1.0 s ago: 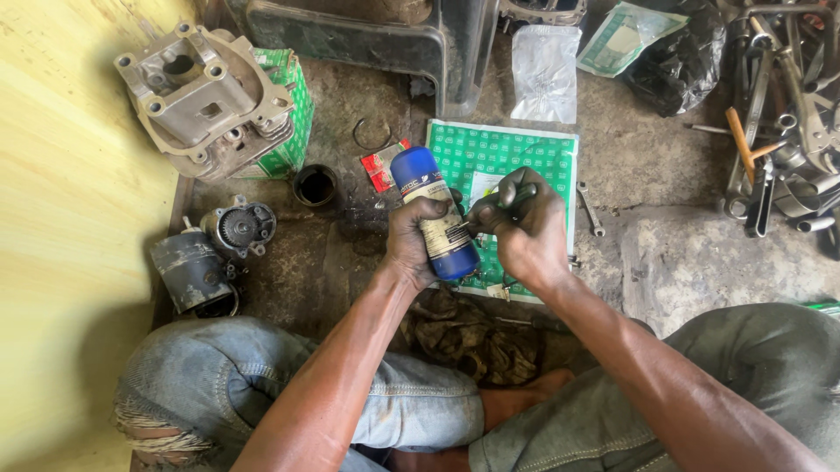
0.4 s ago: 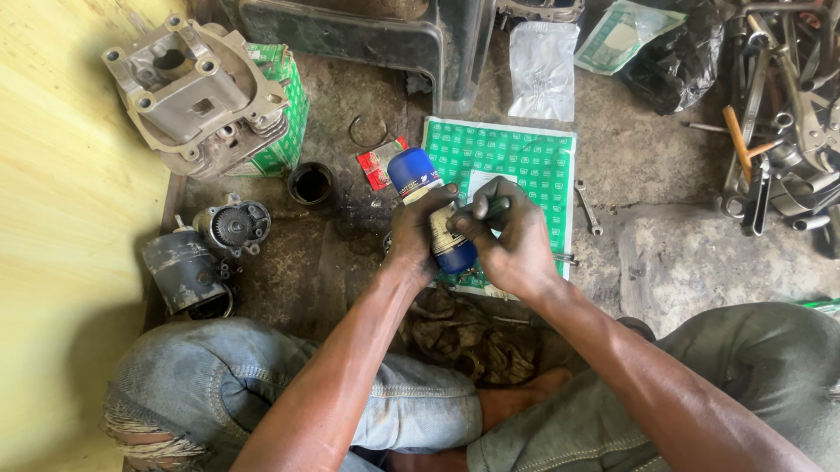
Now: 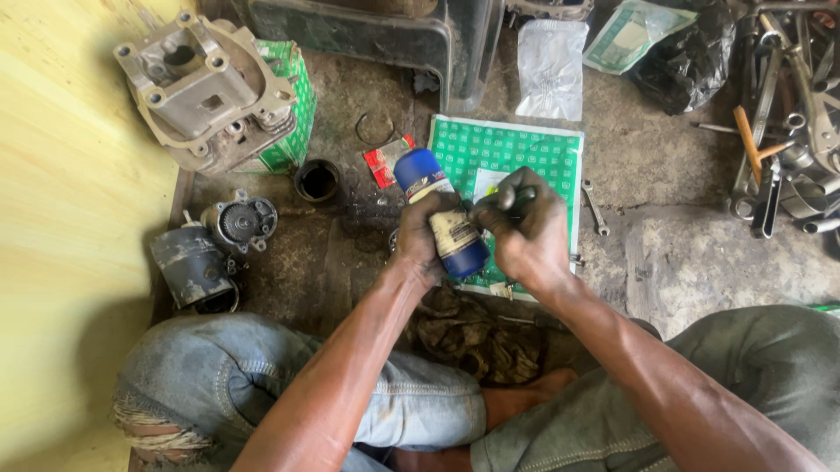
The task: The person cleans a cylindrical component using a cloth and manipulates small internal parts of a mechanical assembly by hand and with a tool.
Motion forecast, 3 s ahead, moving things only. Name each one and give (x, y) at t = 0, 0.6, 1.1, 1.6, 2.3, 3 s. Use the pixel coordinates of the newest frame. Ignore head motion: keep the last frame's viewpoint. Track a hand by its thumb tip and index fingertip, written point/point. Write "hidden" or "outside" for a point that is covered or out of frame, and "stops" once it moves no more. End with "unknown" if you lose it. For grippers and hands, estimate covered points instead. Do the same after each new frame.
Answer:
left hand: (450, 196)/(459, 196) (430, 212)/(456, 195) (438, 175)/(457, 184) (462, 197)/(469, 194) (455, 200)/(465, 196) (451, 205)/(465, 201)

